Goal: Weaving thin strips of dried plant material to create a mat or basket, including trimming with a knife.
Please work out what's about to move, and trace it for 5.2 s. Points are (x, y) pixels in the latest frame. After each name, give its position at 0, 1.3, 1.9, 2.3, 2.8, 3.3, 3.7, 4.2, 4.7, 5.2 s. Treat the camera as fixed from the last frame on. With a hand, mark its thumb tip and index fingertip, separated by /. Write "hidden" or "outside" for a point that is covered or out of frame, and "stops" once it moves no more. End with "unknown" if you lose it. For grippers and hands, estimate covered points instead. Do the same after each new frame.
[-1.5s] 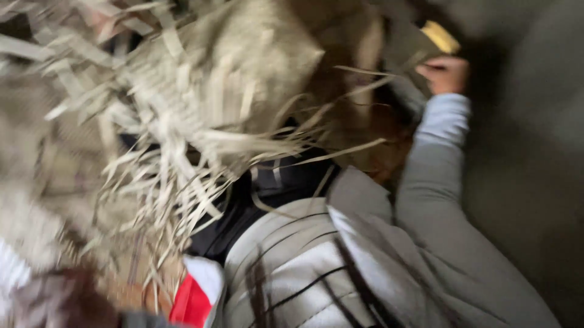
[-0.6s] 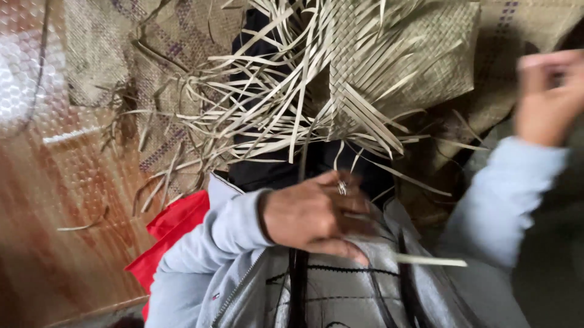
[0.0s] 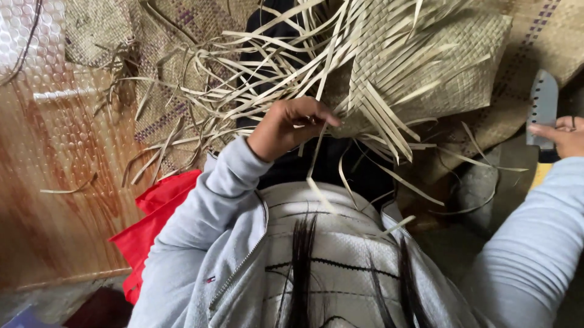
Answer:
knife with yellow handle: (544, 123) (415, 153) (398, 137) (405, 140) (407, 148) (408, 151) (405, 173) (525, 107) (526, 112) (529, 121)
partly woven straw basket: (401, 64) (407, 66) (409, 79) (401, 79) (402, 78) (401, 80) (395, 68) (399, 79) (410, 78) (405, 81)
left hand: (327, 132)/(337, 121) (385, 127)/(378, 119) (342, 63)/(338, 8) (370, 114)/(377, 101) (403, 155)/(401, 149) (401, 157)/(399, 152) (400, 153)/(392, 155) (379, 166)/(380, 162) (344, 105)/(341, 84) (346, 108)/(347, 109)
right hand: (534, 124)/(550, 127) (412, 158)/(413, 165) (394, 148)/(391, 151) (400, 147)/(397, 156) (402, 154)/(399, 165) (401, 160)/(406, 172) (404, 181)/(411, 186) (516, 109)/(527, 117) (490, 116)/(485, 106) (379, 134)/(368, 110)

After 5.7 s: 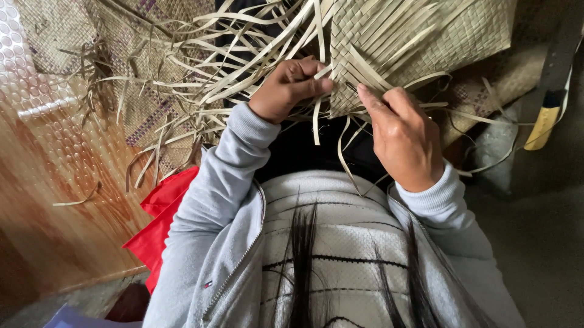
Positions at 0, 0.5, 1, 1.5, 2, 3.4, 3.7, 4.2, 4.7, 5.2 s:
partly woven straw basket: (406, 44) (405, 42) (400, 44) (407, 44) (404, 40) (405, 27) (411, 22) (408, 21) (411, 16) (414, 21)
left hand: (330, 87)/(330, 88) (328, 77)/(326, 85) (330, 79)/(327, 88) (331, 75)/(325, 84) (324, 75)/(329, 78) (330, 84)/(323, 92) (326, 80)/(324, 91) (327, 78)/(329, 87) (338, 92)/(329, 99) (289, 115)/(292, 114)
right hand: (373, 109)/(360, 85) (364, 102)/(351, 80) (367, 97)/(354, 78) (364, 92)/(353, 76) (356, 88)/(345, 74) (359, 93)/(343, 78) (358, 92)/(344, 82) (353, 89)/(344, 79) stops

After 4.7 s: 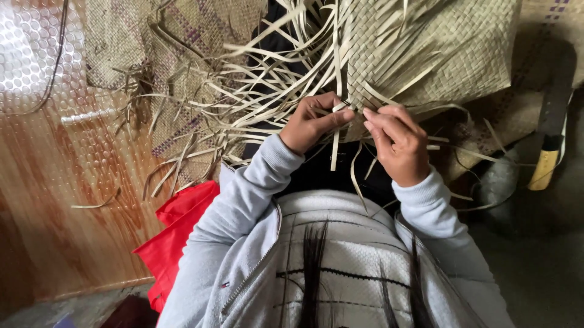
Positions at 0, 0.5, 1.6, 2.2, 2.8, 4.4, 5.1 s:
partly woven straw basket: (420, 59) (422, 63) (412, 75) (420, 70) (425, 72) (412, 74) (414, 77)
left hand: (353, 118)/(344, 123) (310, 134)/(313, 133) (335, 98)/(339, 95) (353, 107)/(352, 97) (357, 111)/(350, 98) (339, 99)/(334, 103) (337, 113)/(337, 99)
right hand: (366, 120)/(360, 111) (366, 118)/(359, 110) (363, 118)/(361, 109) (365, 120)/(363, 112) (377, 129)/(365, 114) (440, 172)/(410, 141) (423, 172)/(397, 143)

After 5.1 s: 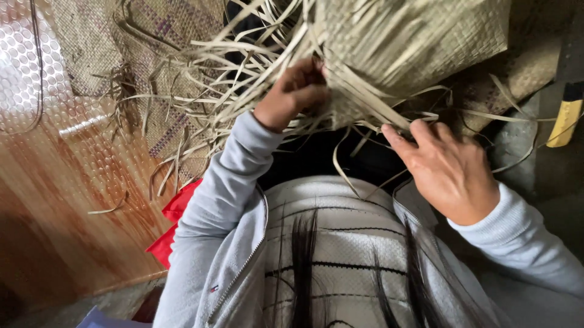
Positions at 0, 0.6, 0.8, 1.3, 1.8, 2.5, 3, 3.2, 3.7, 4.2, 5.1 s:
partly woven straw basket: (401, 47) (406, 50) (407, 50) (396, 49) (400, 46) (364, 23) (387, 16) (391, 19) stops
small dark-handled awl: hidden hidden hidden (473, 123) (411, 110) (451, 119) (415, 114) (402, 113) (373, 109) (366, 101) (359, 103)
left hand: (325, 97)/(323, 83) (335, 105)/(332, 90) (330, 91)/(332, 88) (320, 63)/(317, 66) (334, 75)/(325, 65) (309, 40)/(298, 25) (312, 97)/(309, 67) (314, 85)/(313, 60) (313, 59)/(307, 48) (311, 62)/(311, 46) (304, 39)/(303, 41)
right hand: (421, 149)/(391, 122) (444, 155)/(411, 129) (449, 148)/(421, 123) (432, 119)/(432, 121) (378, 114)/(373, 112) (405, 128)/(401, 100) (353, 112)/(333, 83) (347, 125)/(326, 92) (345, 106)/(353, 95) (343, 93)/(351, 98) (338, 97)/(346, 102)

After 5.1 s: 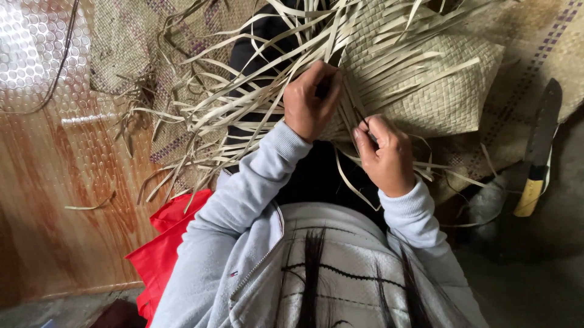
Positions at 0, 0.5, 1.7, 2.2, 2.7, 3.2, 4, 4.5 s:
partly woven straw basket: (411, 73) (413, 73) (411, 73) (413, 75) (412, 79) (416, 78) (420, 71) (430, 56)
left hand: (339, 75)/(338, 77) (337, 121)/(340, 97) (334, 105)/(336, 106) (335, 110)/(335, 108) (333, 106)/(334, 113) (337, 104)/(339, 110) (337, 106)/(337, 110) (331, 109)/(321, 112)
right hand: (354, 127)/(360, 133) (364, 154)/(353, 127) (358, 137)/(350, 115) (358, 131)/(349, 112) (358, 130)/(346, 113) (357, 130)/(347, 112) (357, 125)/(353, 107) (375, 139)/(367, 109)

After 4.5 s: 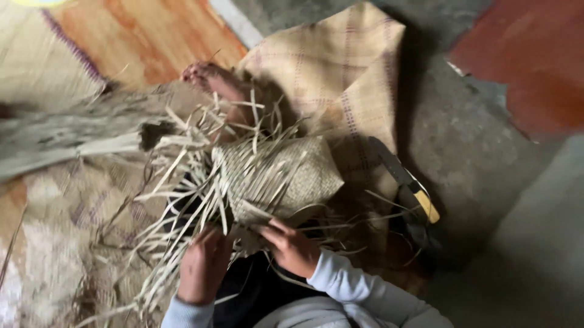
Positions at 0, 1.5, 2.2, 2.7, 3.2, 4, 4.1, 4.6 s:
knife with yellow handle: (405, 178) (405, 178) (394, 186) (397, 198) (311, 236) (308, 253) (306, 254) (302, 256)
partly woven straw basket: (272, 180) (272, 194) (277, 205) (280, 209) (280, 207) stops
left hand: (230, 240)/(224, 246) (245, 255)/(248, 252) (283, 266)/(283, 267) (294, 260)/(291, 258) (299, 255)/(295, 255) (294, 259)/(292, 256) (293, 260)/(291, 257) (289, 262)/(289, 263)
right hand: (277, 242)/(255, 227) (354, 219)/(349, 219) (395, 193)/(403, 191) (402, 184)/(401, 184) (314, 253)/(313, 243) (311, 263)/(321, 268) (309, 263)/(321, 268) (306, 266)/(315, 271)

